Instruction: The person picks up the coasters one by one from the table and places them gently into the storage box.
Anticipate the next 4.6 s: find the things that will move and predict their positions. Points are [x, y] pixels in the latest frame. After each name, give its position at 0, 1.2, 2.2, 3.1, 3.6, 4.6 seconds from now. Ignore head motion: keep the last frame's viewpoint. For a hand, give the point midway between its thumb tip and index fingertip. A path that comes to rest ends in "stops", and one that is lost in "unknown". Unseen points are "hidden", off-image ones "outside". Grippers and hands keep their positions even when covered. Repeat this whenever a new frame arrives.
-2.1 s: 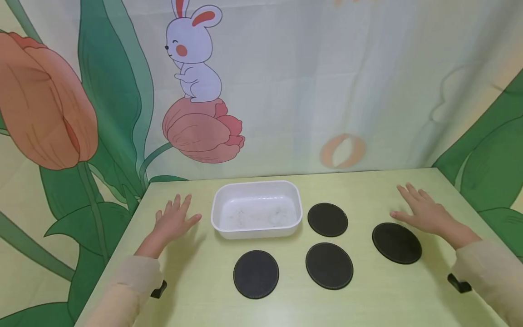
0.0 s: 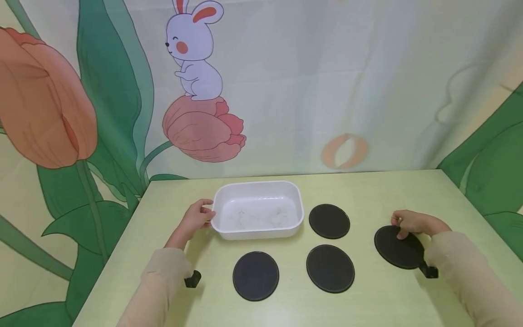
round black coaster: [399, 247] [379, 233] [293, 203] [257, 203] [254, 209] [250, 215]
right hand: [386, 226] [377, 210] [304, 190] [269, 194] [265, 198] [258, 212]

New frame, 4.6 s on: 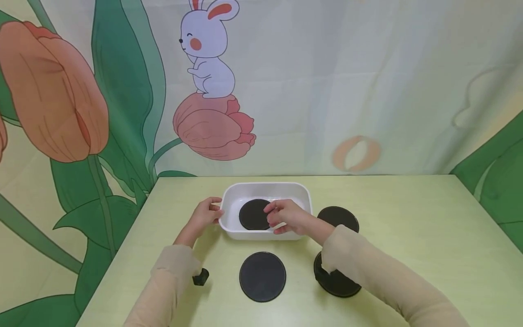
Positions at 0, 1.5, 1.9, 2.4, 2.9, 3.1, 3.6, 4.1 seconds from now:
round black coaster: [262, 277] [262, 277] [262, 277] [263, 278] [264, 282] [264, 282] [264, 281] [259, 266]
right hand: [266, 212] [272, 251] [273, 253] [276, 256] [277, 257] [276, 257] [274, 254] [271, 240]

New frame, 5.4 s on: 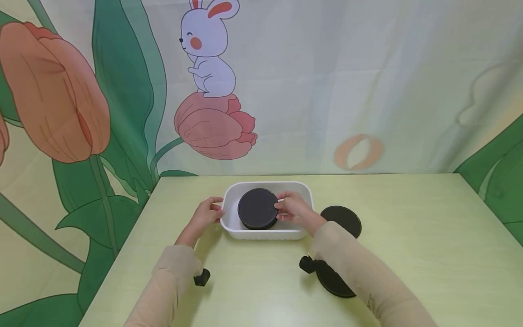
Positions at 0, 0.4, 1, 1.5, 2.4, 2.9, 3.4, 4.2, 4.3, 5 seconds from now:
right hand: [274, 199] [273, 202] [278, 204] [283, 202] [304, 215] [320, 225] [329, 234] [333, 246] stops

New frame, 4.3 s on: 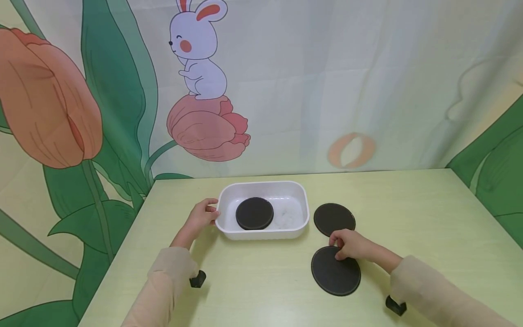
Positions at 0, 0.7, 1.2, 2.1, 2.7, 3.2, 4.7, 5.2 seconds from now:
round black coaster: [336, 271] [336, 275] [336, 274] [302, 245] [273, 217] [261, 209] [254, 213] [254, 213]
right hand: [328, 245] [330, 246] [331, 242] [307, 220] [288, 202] [277, 198] [274, 202] [279, 195]

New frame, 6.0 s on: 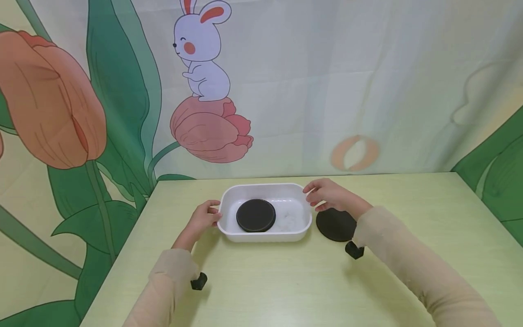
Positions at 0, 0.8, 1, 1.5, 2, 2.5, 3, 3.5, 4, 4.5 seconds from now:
round black coaster: [337, 223] [337, 223] [337, 223] [337, 223] [337, 223] [337, 223] [338, 225] [340, 224] [329, 218] [300, 214]
right hand: [302, 193] [329, 198] [334, 199] [338, 204] [337, 209] [339, 210] [341, 210] [346, 206] [335, 201] [310, 199]

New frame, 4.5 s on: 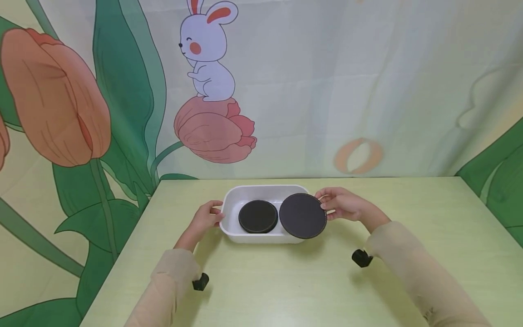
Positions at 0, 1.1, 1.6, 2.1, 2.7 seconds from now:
round black coaster: [303, 215] [263, 210] [258, 214] stops
right hand: [313, 200] [275, 200] [272, 204] [274, 206] [277, 202]

